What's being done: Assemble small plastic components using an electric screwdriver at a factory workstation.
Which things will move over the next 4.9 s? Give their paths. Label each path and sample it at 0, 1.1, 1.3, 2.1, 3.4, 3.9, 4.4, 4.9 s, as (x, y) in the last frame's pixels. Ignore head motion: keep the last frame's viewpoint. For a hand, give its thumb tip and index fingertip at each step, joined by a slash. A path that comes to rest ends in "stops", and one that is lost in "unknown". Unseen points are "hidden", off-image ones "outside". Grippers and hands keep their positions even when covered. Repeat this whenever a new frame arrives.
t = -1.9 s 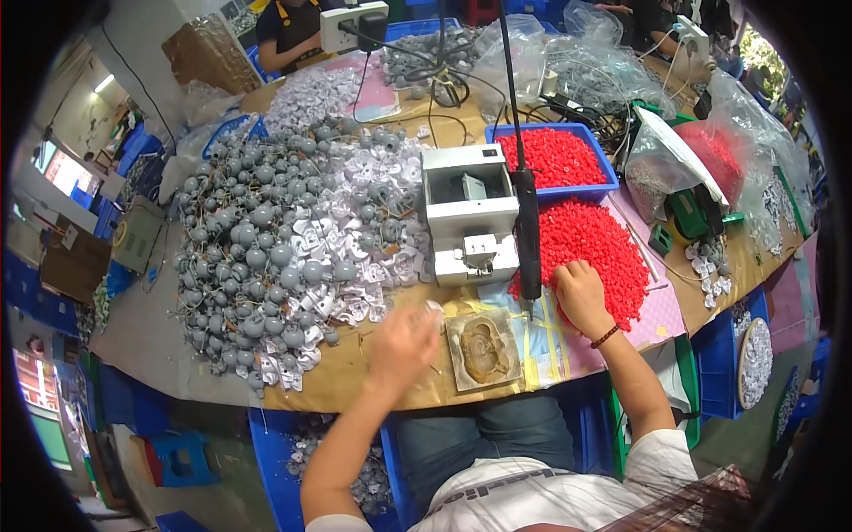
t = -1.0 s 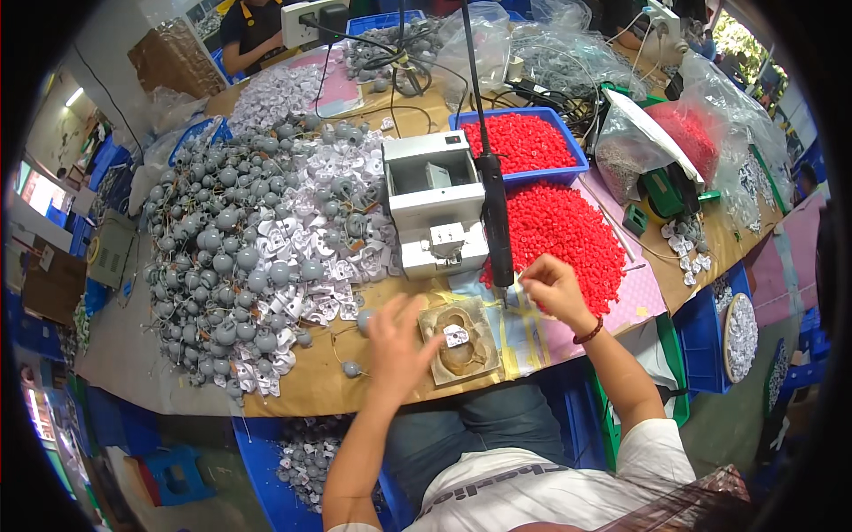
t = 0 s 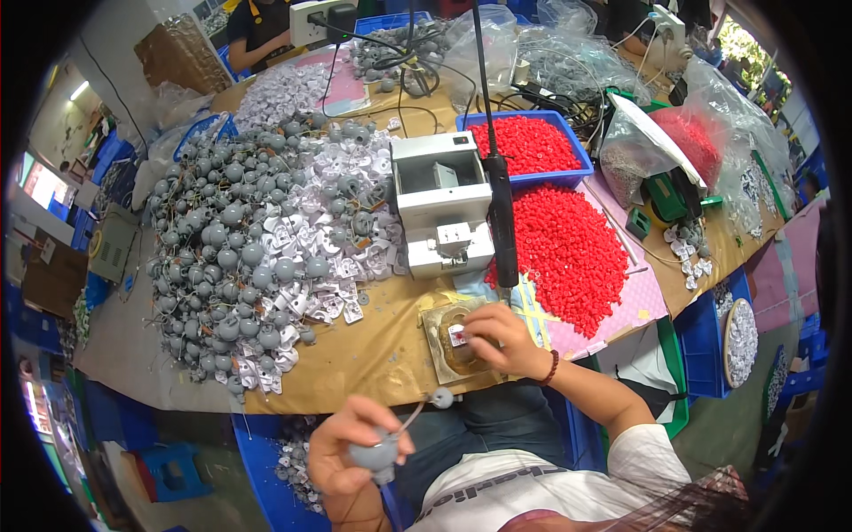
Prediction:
black electric screwdriver: (501, 219) (501, 219) (501, 219) (501, 219) (501, 219) (527, 201) (486, 164) (477, 225)
grey plastic balls joined by wire: (377, 450) (445, 375) (448, 378) (479, 322) (463, 327) stops
left hand: (362, 472)/(367, 431) (462, 383)/(465, 373) (461, 386)/(463, 375) (458, 364)/(458, 340) (460, 344)/(454, 321) stops
right hand: (470, 351)/(465, 335) (475, 346)/(462, 336) (479, 352)/(466, 341) (499, 326)/(488, 308) (481, 304)/(484, 279) (504, 223)/(533, 186) (442, 193)/(459, 152) (440, 265)/(446, 215)

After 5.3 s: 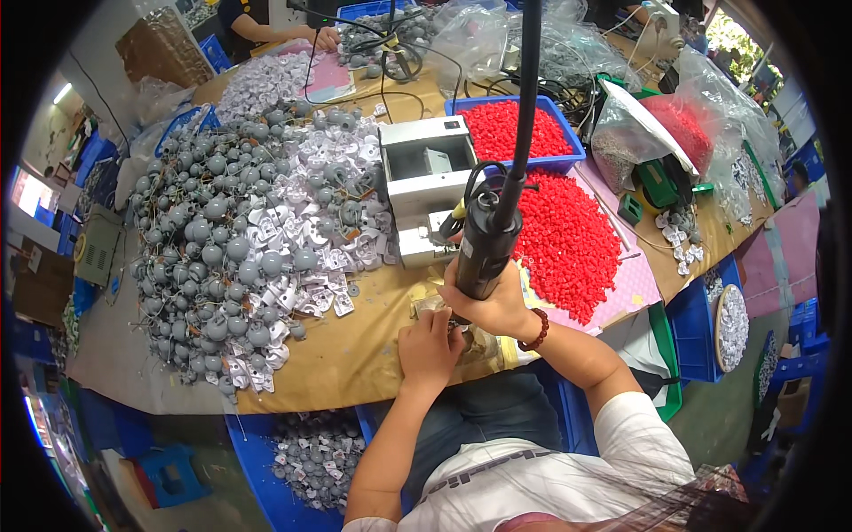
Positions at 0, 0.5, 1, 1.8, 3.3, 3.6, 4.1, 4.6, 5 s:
black electric screwdriver: (485, 250) (485, 307) (479, 283) (493, 205) stops
small white plastic shell: hidden hidden hidden hidden (348, 308) (461, 328) (449, 324) stops
tiny red plastic piece: hidden hidden hidden hidden hidden (502, 275) (455, 324) (452, 325) (447, 326)
small grey plastic cap: hidden hidden hidden hidden (351, 291) (351, 291) (351, 291) (389, 303) (424, 314)
left hand: (454, 331)/(447, 312) (458, 337)/(448, 318) (455, 335)/(445, 316) (453, 334)/(445, 316) (361, 312)/(348, 308) (454, 341)/(456, 325) (293, 277)/(306, 247) (358, 293)/(354, 285) (349, 282)/(348, 279)
right hand: (439, 294)/(447, 253) (438, 336)/(439, 307) (445, 319)/(449, 296) (460, 304)/(456, 297) (541, 252)/(537, 246) (511, 282)/(504, 277) (462, 332)/(464, 326) (458, 337)/(454, 328) (457, 336)/(456, 324)

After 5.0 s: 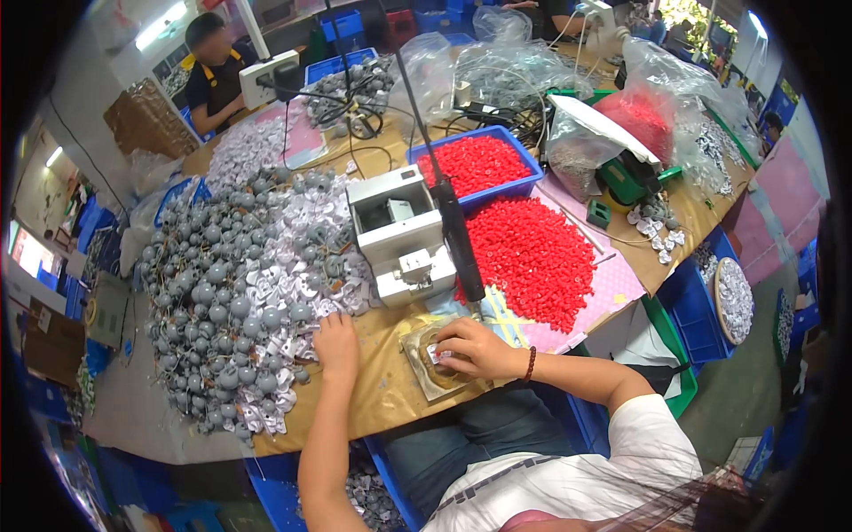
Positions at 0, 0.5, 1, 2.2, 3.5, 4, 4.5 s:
small grey plastic cap: (409, 345) (453, 351) hidden hidden hidden hidden hidden
grey plastic balls joined by wire: hidden hidden hidden (299, 341) (433, 372) (428, 363) (419, 368)
left hand: (345, 327)/(343, 325) (447, 364)/(442, 347) (294, 329)/(301, 302) (320, 336)/(295, 314) (443, 377)/(425, 359) (435, 380)/(433, 354) (341, 348)/(290, 311)
right hand: (445, 362)/(442, 351) (454, 360)/(435, 349) (563, 85)/(557, 96) (348, 355)/(328, 317) (460, 363)/(443, 356) (460, 367)/(445, 356) (483, 301)/(468, 263)

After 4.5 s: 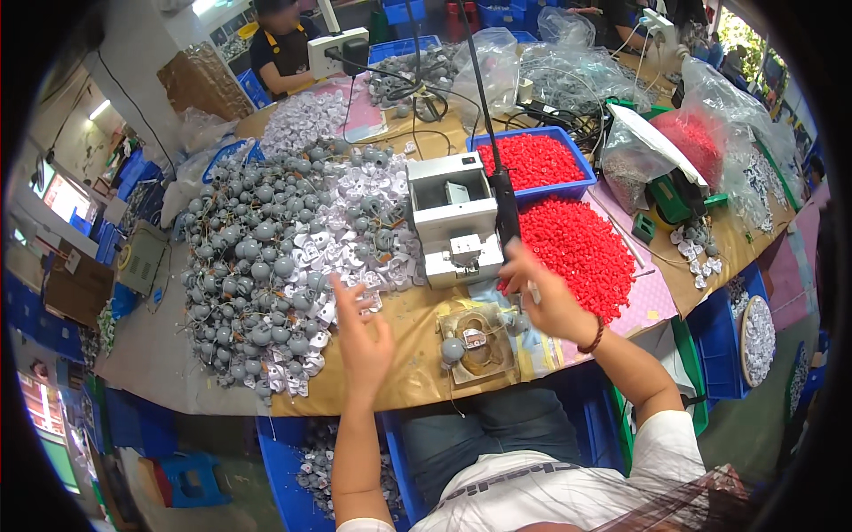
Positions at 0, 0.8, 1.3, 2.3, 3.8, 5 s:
left hand: (379, 319)/(335, 276) (368, 307)/(342, 270) (402, 309)/(400, 297) (320, 308)/(248, 295) (384, 280)/(354, 255) (269, 277)/(232, 199)
right hand: (524, 293)/(516, 252) (516, 244)/(515, 202) (375, 290)/(346, 249) (524, 197)/(560, 137) (410, 284)/(394, 260) (409, 335)/(377, 282)

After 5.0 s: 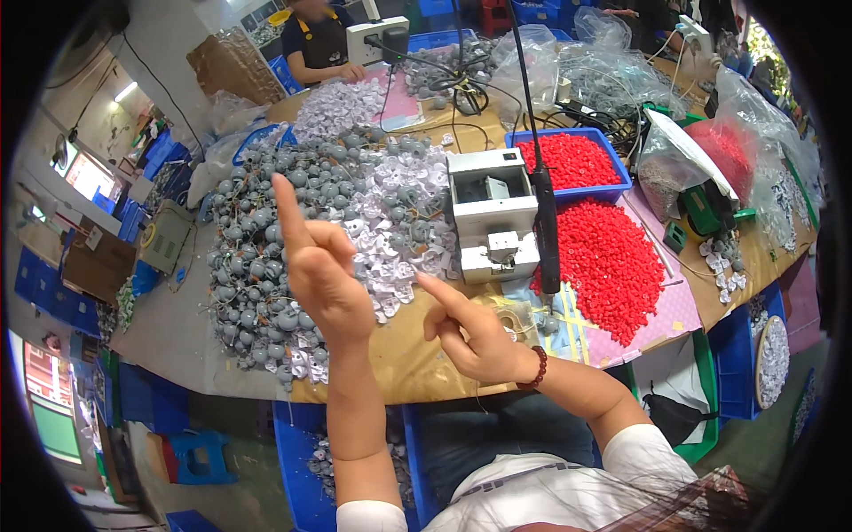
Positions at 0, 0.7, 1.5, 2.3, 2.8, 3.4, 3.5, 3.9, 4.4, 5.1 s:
grey plastic balls joined by wire: (480, 348) (480, 348) (480, 348) (493, 342) (498, 341) (496, 335) (494, 334) (493, 328) stops
left hand: (308, 264)/(268, 182) (447, 312)/(426, 279) (412, 269)/(406, 243) (497, 362)/(499, 338) (492, 361)/(499, 340) (498, 360)/(502, 344) (500, 355)/(500, 345) stops
right hand: (442, 330)/(415, 275) (463, 255)/(515, 167) (477, 281)/(495, 219) (550, 331)/(545, 313) (545, 326)/(542, 309) (511, 336)/(516, 330) (506, 337)/(516, 327) (502, 337)/(512, 323) (505, 336)/(504, 299) (508, 338)/(507, 315)

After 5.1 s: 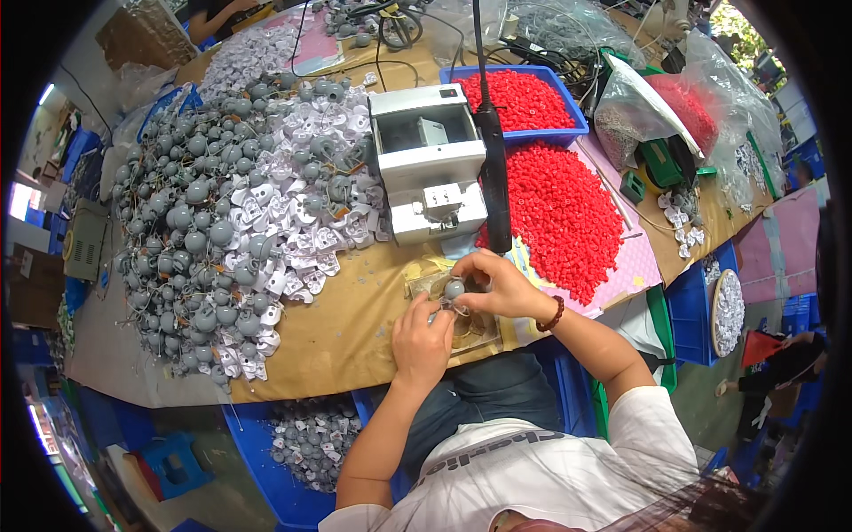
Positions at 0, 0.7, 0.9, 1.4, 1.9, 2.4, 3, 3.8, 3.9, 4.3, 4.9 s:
black electric screwdriver: (493, 178) (493, 178) (489, 178) (538, 140) (463, 161) (499, 235) (521, 278) (517, 186) (496, 179) stops
left hand: (450, 319)/(446, 316) (450, 316)/(445, 290) (448, 314)/(442, 290) (449, 314)/(444, 292) (451, 312)/(445, 292) (451, 313)/(447, 291) (459, 313)/(453, 290) (452, 315)/(445, 292) (451, 316)/(444, 293) (449, 315)/(442, 295) (366, 409)/(357, 385)
right hand: (459, 307)/(455, 280) (473, 260)/(474, 218) (484, 187)/(504, 154) (462, 168)/(495, 99) (419, 207)/(432, 159) (453, 272)/(468, 205) (465, 302)/(470, 293) (528, 205)/(537, 183) (501, 245)/(506, 226) (454, 276)/(453, 274) (641, 369)/(555, 404)

